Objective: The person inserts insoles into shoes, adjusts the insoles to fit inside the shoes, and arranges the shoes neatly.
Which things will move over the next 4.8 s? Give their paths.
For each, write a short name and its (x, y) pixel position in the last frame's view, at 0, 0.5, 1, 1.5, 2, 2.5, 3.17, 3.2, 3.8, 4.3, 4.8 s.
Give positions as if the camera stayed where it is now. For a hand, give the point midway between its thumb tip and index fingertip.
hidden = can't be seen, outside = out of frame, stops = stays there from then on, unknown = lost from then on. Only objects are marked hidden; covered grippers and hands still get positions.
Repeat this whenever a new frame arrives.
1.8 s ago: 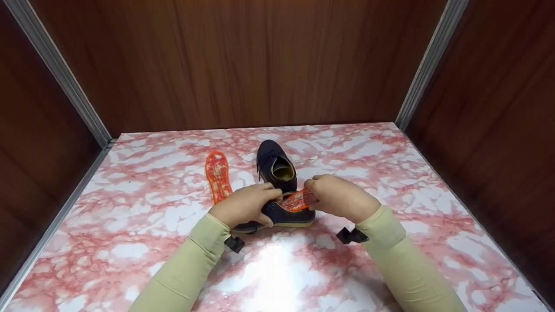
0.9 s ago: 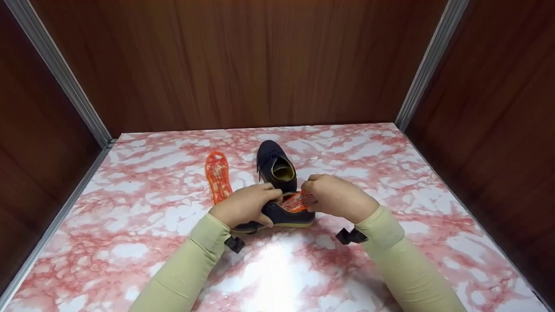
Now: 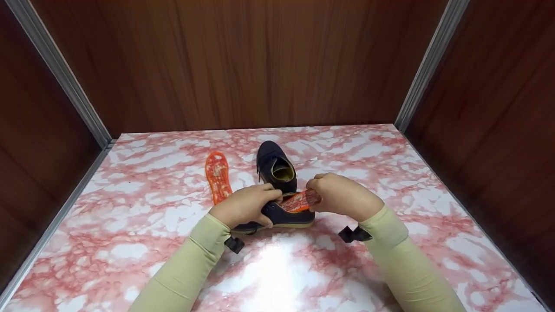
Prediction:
right hand: (315, 200) (314, 201) (308, 201) (305, 202) (303, 201) (301, 200) (297, 196) (297, 196) (300, 204) (307, 210) (304, 203)

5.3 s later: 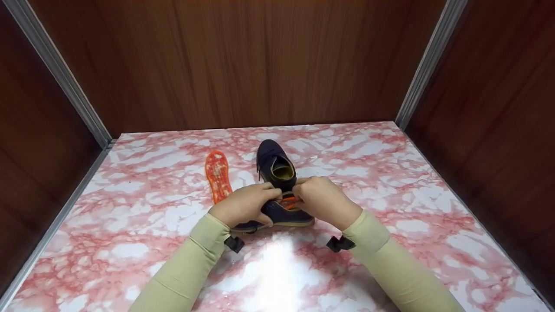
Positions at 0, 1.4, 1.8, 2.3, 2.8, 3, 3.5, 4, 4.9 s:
right hand: (301, 202) (300, 198) (296, 198) (294, 202) (291, 213) (292, 217) (291, 218) (287, 216) (285, 218)

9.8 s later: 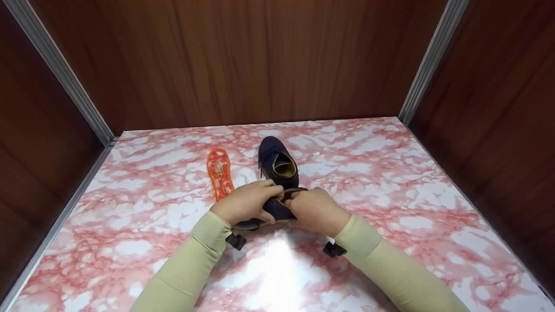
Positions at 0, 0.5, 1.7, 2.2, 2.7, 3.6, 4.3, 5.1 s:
navy blue lace-up shoe: (273, 209) (273, 209) (262, 209) (260, 209) (261, 210) (271, 190) (271, 189) (274, 180)
left hand: (281, 210) (282, 209) (257, 201) (235, 194) (233, 192) (230, 188) (232, 189) (236, 189)
right hand: (293, 214) (291, 201) (290, 203) (290, 202) (294, 200) (304, 185) (305, 181) (307, 175)

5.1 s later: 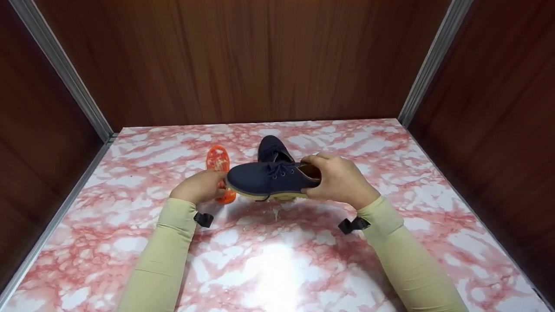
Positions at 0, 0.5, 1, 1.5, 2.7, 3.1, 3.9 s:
navy blue lace-up shoe: (273, 179) (277, 167) (289, 153) (304, 146) (318, 149) (319, 153) (316, 160)
right hand: (307, 174) (310, 166) (319, 158) (331, 152) (342, 157) (340, 160) (337, 165)

